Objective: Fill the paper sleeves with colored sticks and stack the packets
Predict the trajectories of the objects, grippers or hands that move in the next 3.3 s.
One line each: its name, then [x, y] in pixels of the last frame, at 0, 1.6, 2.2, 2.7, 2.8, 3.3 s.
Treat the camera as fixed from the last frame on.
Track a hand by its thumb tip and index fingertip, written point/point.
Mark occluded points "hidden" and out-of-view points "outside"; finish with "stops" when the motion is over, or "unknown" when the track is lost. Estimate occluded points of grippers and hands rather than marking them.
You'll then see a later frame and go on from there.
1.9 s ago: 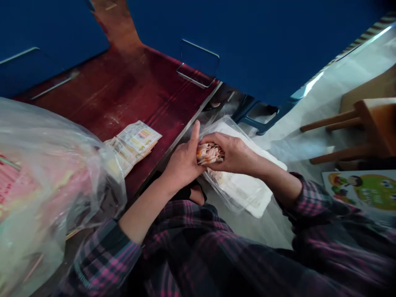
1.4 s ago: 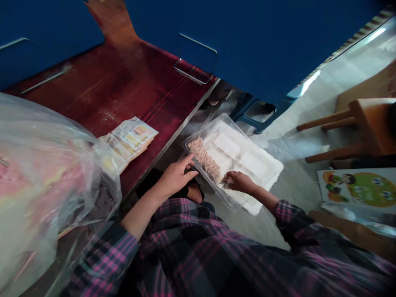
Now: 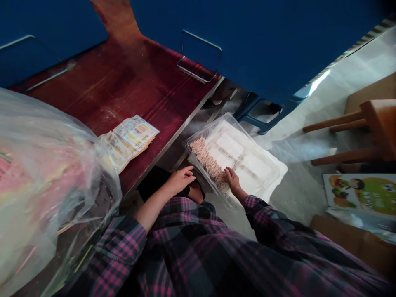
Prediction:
left hand: [194, 178]/[194, 167] [191, 176]/[191, 166] [190, 176]/[189, 166] [192, 179]/[193, 168] [195, 182]/[197, 169] [122, 172]/[128, 168]
right hand: [225, 170]/[224, 167] [227, 184]/[229, 180] [225, 186]/[226, 187] [223, 187]/[218, 184] [221, 181]/[216, 179] [144, 129]/[144, 127]

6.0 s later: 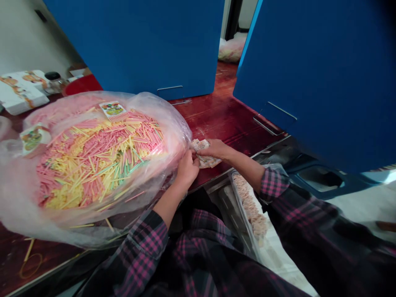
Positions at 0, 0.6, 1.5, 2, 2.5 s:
stack of printed paper packets: [205, 153] [213, 153] [216, 143] [211, 147] [214, 146]
left hand: [196, 159]/[198, 154] [214, 158]/[206, 142] [211, 142]/[206, 138] [224, 151]/[217, 141] [219, 155]/[216, 143]
right hand: [197, 153]/[199, 150] [214, 154]/[213, 146] [219, 139]/[221, 133] [216, 140]/[207, 131] [215, 154]/[215, 135]

